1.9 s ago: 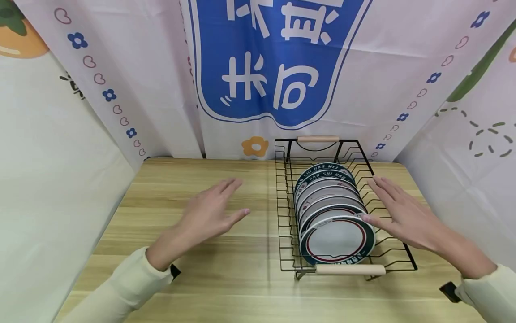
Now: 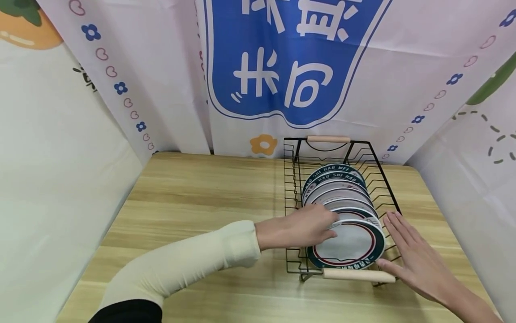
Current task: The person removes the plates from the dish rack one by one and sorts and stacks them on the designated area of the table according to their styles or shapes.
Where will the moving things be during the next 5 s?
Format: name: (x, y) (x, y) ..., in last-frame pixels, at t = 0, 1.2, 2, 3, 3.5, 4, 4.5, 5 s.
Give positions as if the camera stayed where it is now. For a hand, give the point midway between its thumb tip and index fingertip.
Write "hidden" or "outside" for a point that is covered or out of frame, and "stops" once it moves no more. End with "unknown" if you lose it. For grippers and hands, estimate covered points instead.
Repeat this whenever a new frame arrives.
green-rimmed white plate with red ring: (346, 243) (345, 240) (332, 210) (247, 147) (247, 165) (252, 175) (255, 176) (256, 178)
left hand: (328, 232) (324, 227) (302, 203) (222, 149) (224, 168) (230, 178) (231, 181) (229, 189)

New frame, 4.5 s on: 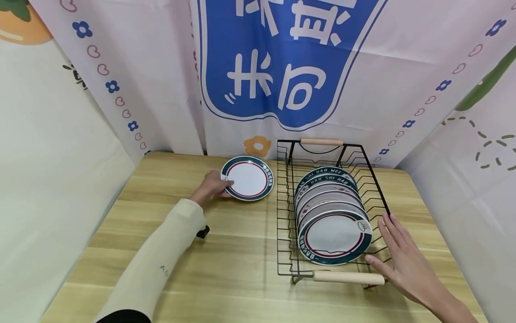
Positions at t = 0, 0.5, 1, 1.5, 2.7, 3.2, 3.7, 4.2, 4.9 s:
left hand: (224, 183) (222, 190) (217, 182) (240, 172) (322, 218) (322, 220) (321, 219) (321, 217) (314, 210)

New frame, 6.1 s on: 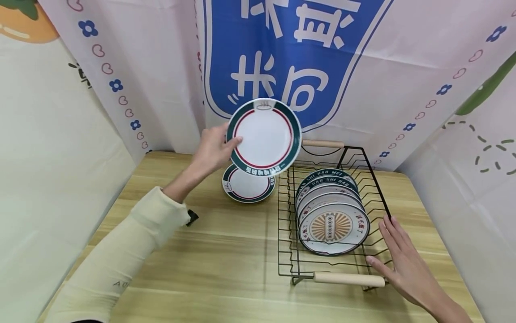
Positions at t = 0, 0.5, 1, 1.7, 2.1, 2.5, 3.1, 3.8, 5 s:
green-rimmed white plate with red ring: (264, 137) (237, 151) (241, 170) (243, 177) (245, 178) (247, 178) (251, 179) stops
left hand: (234, 133) (213, 150) (218, 169) (219, 177) (220, 179) (220, 183) (222, 185) (258, 167) (318, 214)

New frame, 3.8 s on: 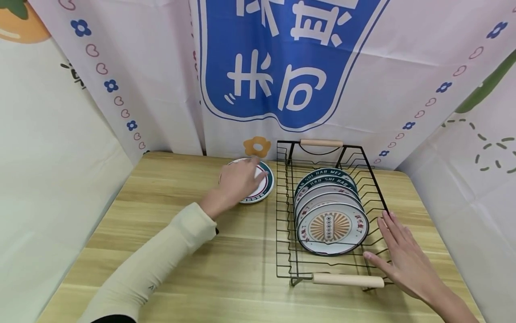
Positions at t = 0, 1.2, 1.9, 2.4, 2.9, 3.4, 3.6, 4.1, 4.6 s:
white plate with orange sunburst: (333, 228) (333, 228) (332, 228) (335, 217) (327, 185) (247, 142) (213, 138) (186, 161) (186, 172)
left hand: (256, 167) (316, 214) (311, 219) (312, 210) (300, 179) (221, 148) (190, 147) (166, 167) (167, 179)

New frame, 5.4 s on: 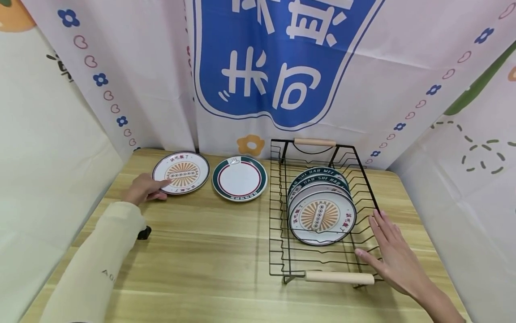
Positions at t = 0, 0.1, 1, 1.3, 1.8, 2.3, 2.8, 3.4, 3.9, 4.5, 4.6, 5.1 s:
white plate with orange sunburst: (322, 217) (322, 217) (322, 217) (322, 217) (322, 217) (322, 217) (322, 217) (323, 217) (324, 216) (327, 205) (326, 199) (299, 163)
left hand: (160, 185) (159, 187) (150, 156) (171, 145) (226, 149) (285, 180) (312, 199) (318, 198) (319, 198) (310, 191) (309, 186) (276, 152)

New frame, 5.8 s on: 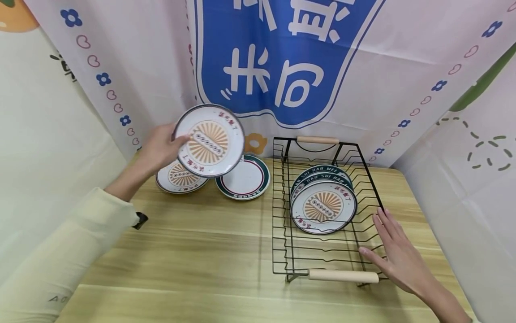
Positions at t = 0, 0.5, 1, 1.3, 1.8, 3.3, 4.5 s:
white plate with orange sunburst: (209, 141) (176, 154) (172, 166) (176, 169) (177, 171) (188, 171) (188, 171)
left hand: (184, 133) (148, 150) (146, 166) (150, 169) (151, 176) (165, 160) (296, 183)

